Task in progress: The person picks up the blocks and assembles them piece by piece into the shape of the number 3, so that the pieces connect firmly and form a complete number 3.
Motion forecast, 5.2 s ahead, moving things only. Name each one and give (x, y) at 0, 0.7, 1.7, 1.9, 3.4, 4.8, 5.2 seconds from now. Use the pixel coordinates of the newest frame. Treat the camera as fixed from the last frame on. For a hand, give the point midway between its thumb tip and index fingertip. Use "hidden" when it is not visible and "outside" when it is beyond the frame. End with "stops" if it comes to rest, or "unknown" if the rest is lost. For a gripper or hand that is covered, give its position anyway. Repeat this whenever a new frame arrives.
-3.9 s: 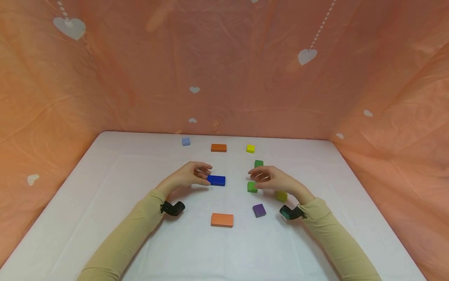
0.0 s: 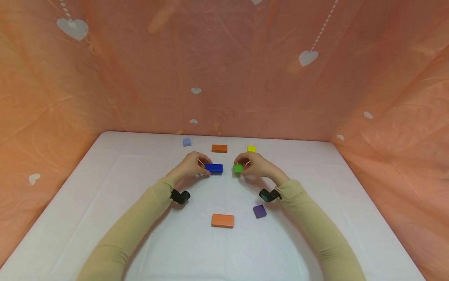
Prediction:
bright green square block: (238, 168) (231, 171) stops
right hand: (235, 169) (228, 171) (225, 174) (225, 174) (224, 173) (243, 160) (249, 158)

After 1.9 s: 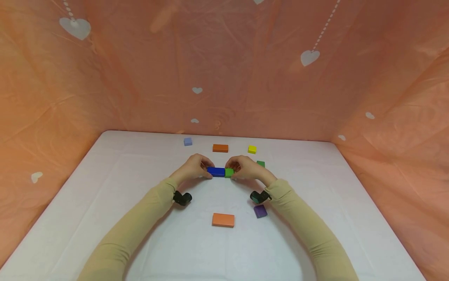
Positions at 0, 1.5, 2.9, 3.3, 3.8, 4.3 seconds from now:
right hand: (226, 173) (225, 173) (243, 160) (250, 158) (258, 157) (263, 159)

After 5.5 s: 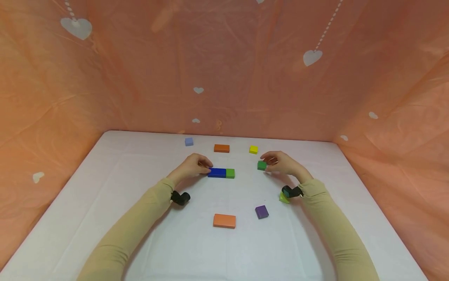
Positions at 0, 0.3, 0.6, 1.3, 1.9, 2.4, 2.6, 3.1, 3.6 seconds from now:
dark green square block: (262, 165) (262, 166) (261, 166) (262, 165) (262, 166) (262, 165) (262, 165) (258, 163) (253, 162)
right hand: (260, 165) (260, 166) (260, 166) (259, 166) (260, 167) (261, 166) (261, 166) (256, 164) (251, 163)

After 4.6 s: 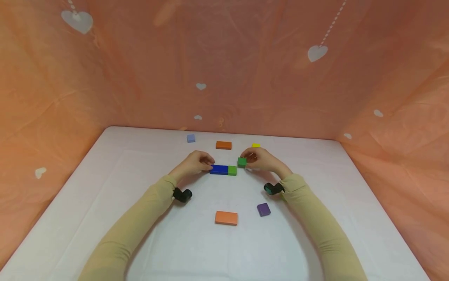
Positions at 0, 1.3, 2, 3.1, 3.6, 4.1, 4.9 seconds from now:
right hand: (240, 162) (235, 163) (235, 164) (234, 164) (239, 160) (241, 159) (253, 159)

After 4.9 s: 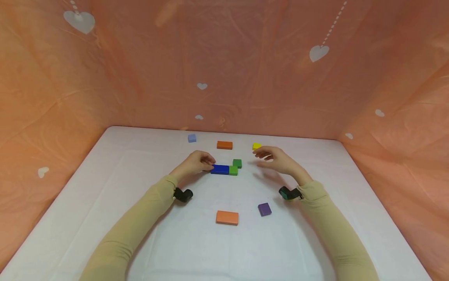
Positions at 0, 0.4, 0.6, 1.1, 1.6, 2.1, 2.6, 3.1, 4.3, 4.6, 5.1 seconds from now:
right hand: (253, 159) (264, 164) (268, 167) (278, 175) (285, 181) (287, 189) (284, 193) (284, 194) (286, 197) stops

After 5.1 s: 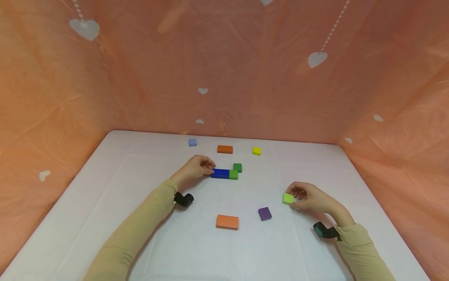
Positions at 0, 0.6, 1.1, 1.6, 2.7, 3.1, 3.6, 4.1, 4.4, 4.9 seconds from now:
pale lime square block: (288, 199) (288, 198) (285, 197) (278, 192) (259, 182) (251, 182) (246, 183) (244, 185) stops
right hand: (287, 201) (286, 200) (283, 198) (276, 194) (258, 183) (250, 183) (245, 184) (243, 185) stops

